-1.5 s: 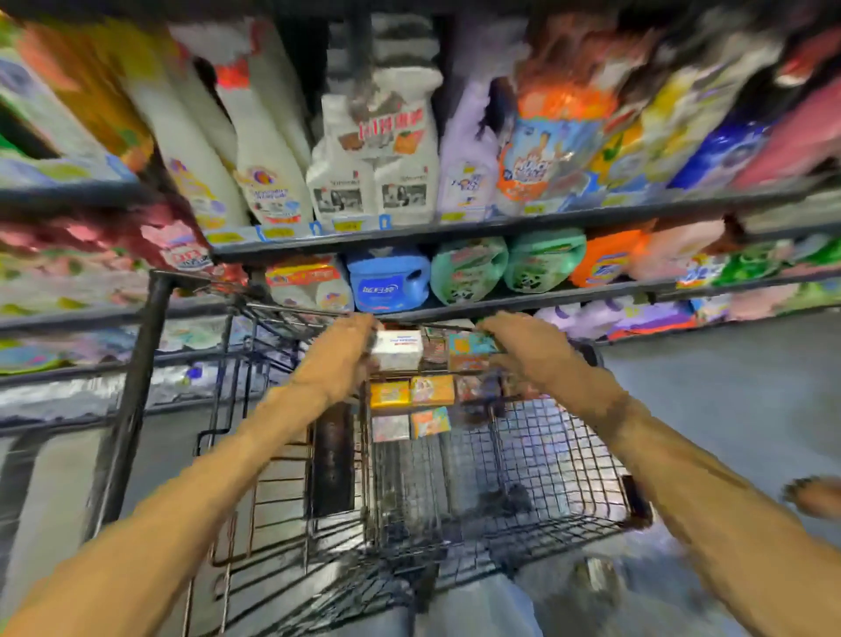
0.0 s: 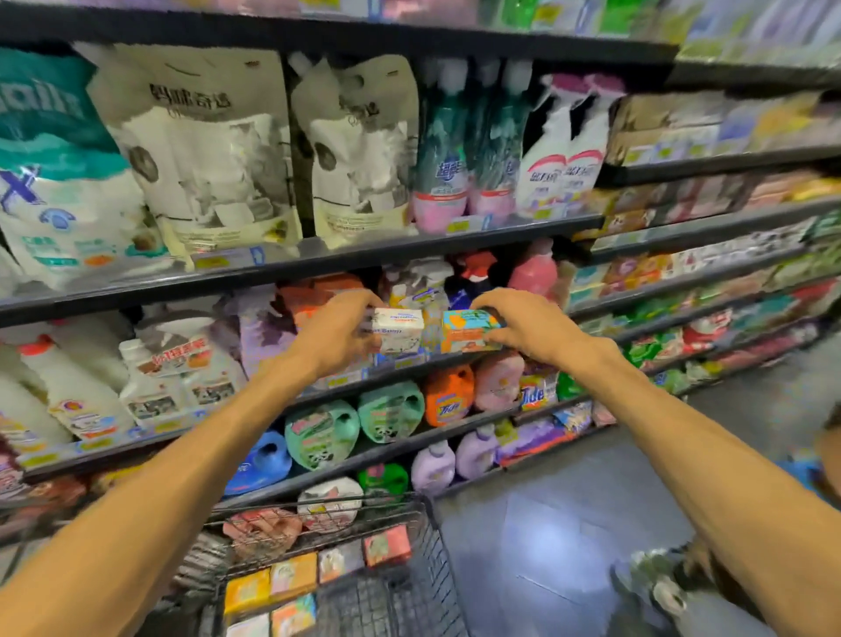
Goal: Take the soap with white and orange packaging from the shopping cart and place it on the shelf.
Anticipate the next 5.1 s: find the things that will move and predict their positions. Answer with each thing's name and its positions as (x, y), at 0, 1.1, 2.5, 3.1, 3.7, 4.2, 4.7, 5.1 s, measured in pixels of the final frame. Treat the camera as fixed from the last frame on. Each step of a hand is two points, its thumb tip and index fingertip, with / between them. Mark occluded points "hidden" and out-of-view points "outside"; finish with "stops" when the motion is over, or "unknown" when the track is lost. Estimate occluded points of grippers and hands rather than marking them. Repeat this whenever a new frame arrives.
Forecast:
white soap box: (397, 330) (564, 263) (830, 196) (833, 167) (804, 172) (787, 184) stops
orange and teal soap box: (469, 330) (660, 249) outside outside outside outside outside outside
left hand: (372, 346)/(374, 312) (510, 287)/(512, 261) (788, 215)/(798, 201) (779, 192)/(784, 180) (721, 200)/(720, 187) (712, 212)/(707, 199) (716, 211)/(712, 196) (713, 210)/(714, 196)
right hand: (487, 342)/(473, 307) (601, 282)/(592, 255) outside (827, 192)/(823, 176) (770, 191)/(761, 175) (756, 201)/(744, 186) (751, 205)/(740, 189) (748, 206)/(737, 191)

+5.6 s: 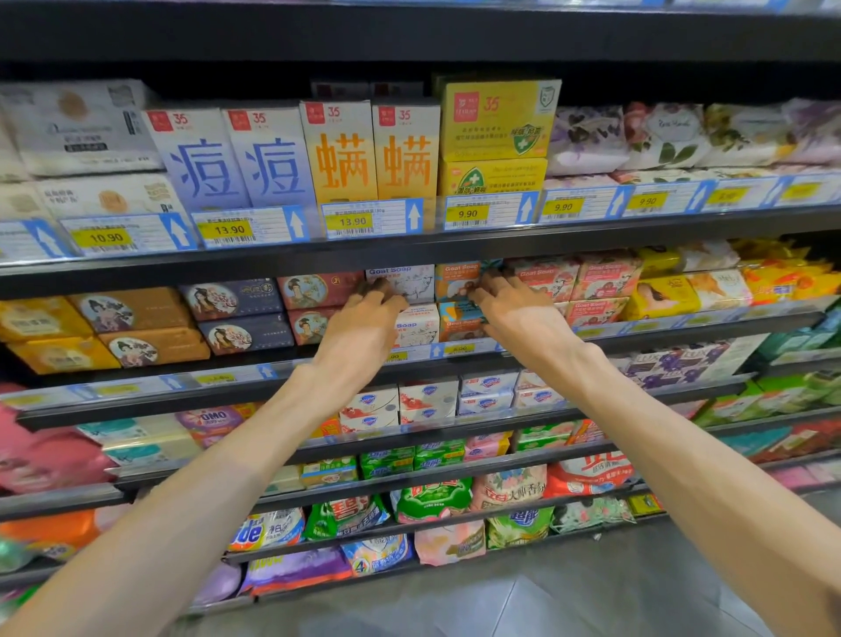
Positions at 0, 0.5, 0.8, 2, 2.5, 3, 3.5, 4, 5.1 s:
left hand: (385, 332)/(399, 304) (387, 332)/(399, 304) (349, 350)/(347, 324) unknown
right hand: (496, 321)/(477, 288) (491, 325)/(478, 301) (410, 334)/(405, 315) outside unknown

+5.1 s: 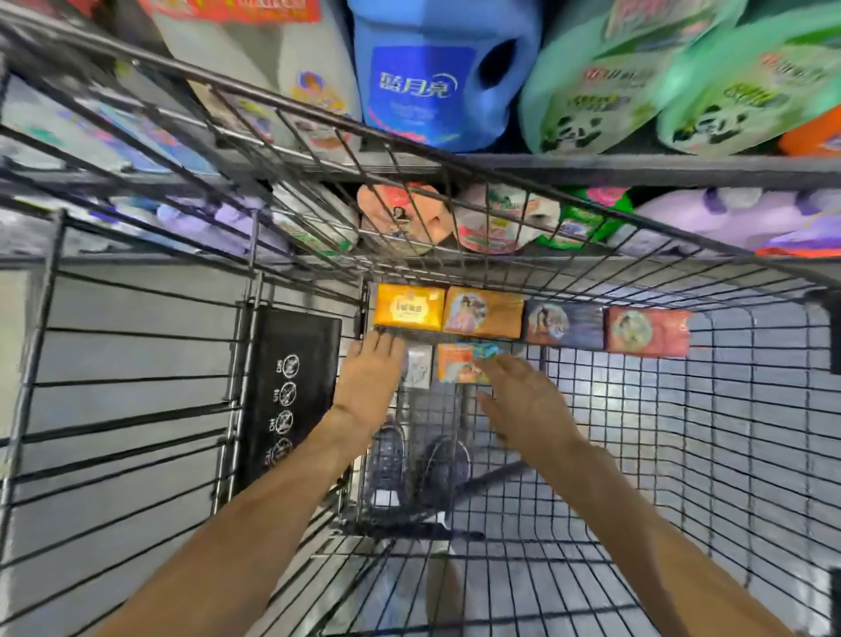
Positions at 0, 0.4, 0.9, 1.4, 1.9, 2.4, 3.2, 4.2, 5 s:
white soap box: (414, 366) (414, 366) (411, 379) (471, 387) hidden hidden hidden hidden hidden
orange and teal soap box: (468, 363) (457, 363) (461, 388) (540, 395) hidden hidden hidden hidden hidden
left hand: (378, 376)/(390, 346) (376, 384)/(388, 353) (365, 394)/(392, 350) (418, 408)/(448, 359) unknown
right hand: (482, 388)/(478, 354) (496, 400)/(466, 338) (485, 415)/(478, 361) (566, 417)/(562, 374) unknown

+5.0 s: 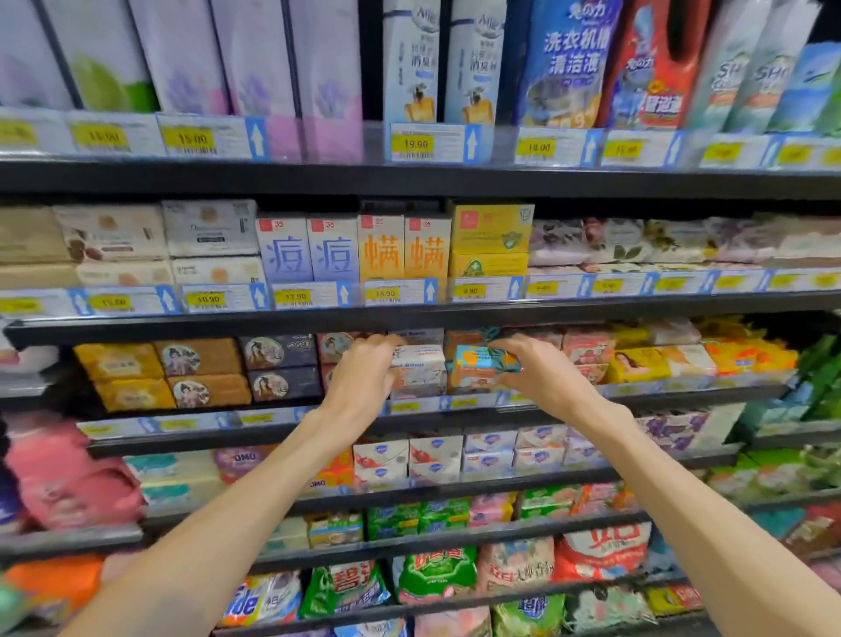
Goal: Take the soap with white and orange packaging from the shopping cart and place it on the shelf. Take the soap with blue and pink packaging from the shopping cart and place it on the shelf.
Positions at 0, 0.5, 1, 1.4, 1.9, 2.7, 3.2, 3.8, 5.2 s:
left hand: (394, 373)/(404, 344) (402, 368)/(404, 341) (402, 367)/(404, 344) (410, 370)/(403, 347) (410, 372)/(403, 343) (403, 395)/(399, 356) (216, 531)/(184, 486) unknown
right hand: (495, 377)/(491, 337) (495, 367)/(488, 330) (488, 356)/(485, 331) (488, 351)/(481, 331) (503, 370)/(486, 339) (475, 379)/(466, 352) (303, 484)/(282, 444) unknown

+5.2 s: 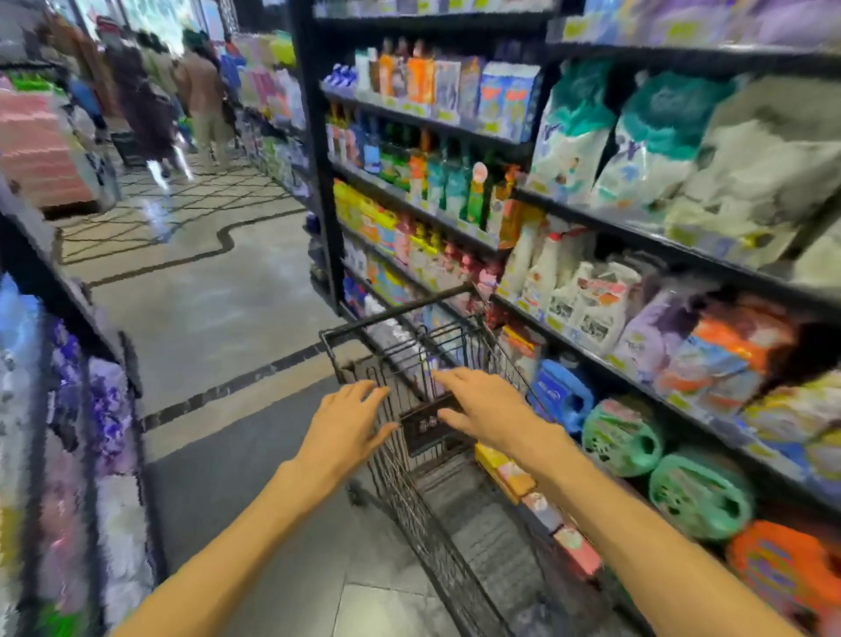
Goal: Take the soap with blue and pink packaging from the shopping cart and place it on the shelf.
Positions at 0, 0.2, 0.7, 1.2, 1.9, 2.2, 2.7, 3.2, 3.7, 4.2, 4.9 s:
dark blue soap box: (541, 511) (541, 511) (541, 511) (541, 511) (541, 511) (541, 511) (540, 518) (530, 512) (540, 482) (621, 460) outside
pink soap box: (577, 549) (577, 549) (577, 549) (577, 549) (577, 549) (577, 549) (576, 550) (560, 562) (570, 541) (695, 567) hidden
left hand: (397, 422)/(388, 383) (440, 383)/(438, 351) (505, 383)/(513, 362) (537, 449)/(548, 442) (526, 503)/(545, 493) (529, 510)/(542, 494) (530, 510)/(542, 496) (526, 508)/(532, 494) (530, 472)/(544, 463) (611, 449)/(623, 435) outside
right hand: (440, 408)/(434, 367) (477, 385)/(482, 350) (541, 389)/(561, 369) (576, 463)/(594, 460) (556, 548)/(569, 541) (570, 547)/(588, 540) (586, 532)/(590, 532) (582, 553)/(586, 554) (573, 530)/(587, 534) (684, 552)/(715, 551) unknown

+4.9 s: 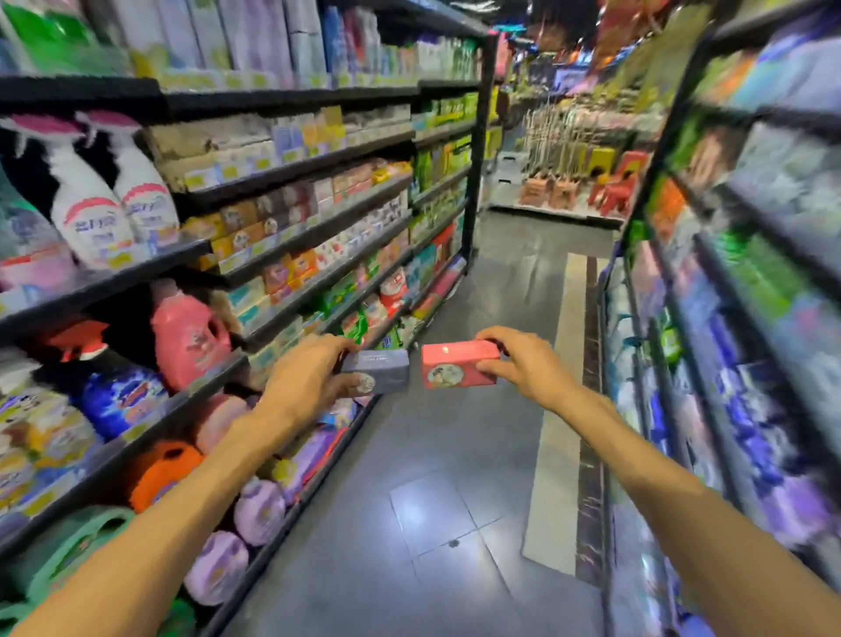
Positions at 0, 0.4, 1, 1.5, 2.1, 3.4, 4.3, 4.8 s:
dark blue soap box: (376, 372) (459, 297) (473, 212) (437, 183) (326, 195) (288, 216) stops
pink soap box: (459, 364) (533, 305) (530, 223) (478, 185) (357, 190) (309, 199) (301, 203) (301, 209)
left hand: (369, 381)/(358, 352) (453, 300)/(445, 281) (467, 211)/(464, 199) (429, 182)/(429, 173) (320, 197)/(310, 186) (281, 223)/(271, 213) stops
right hand: (477, 367)/(476, 346) (552, 302)/(552, 288) (541, 217)/(543, 207) (490, 180)/(488, 170) (371, 182)/(364, 173) (323, 188)/(313, 178) (314, 190)/(307, 182) (313, 197)/(305, 188)

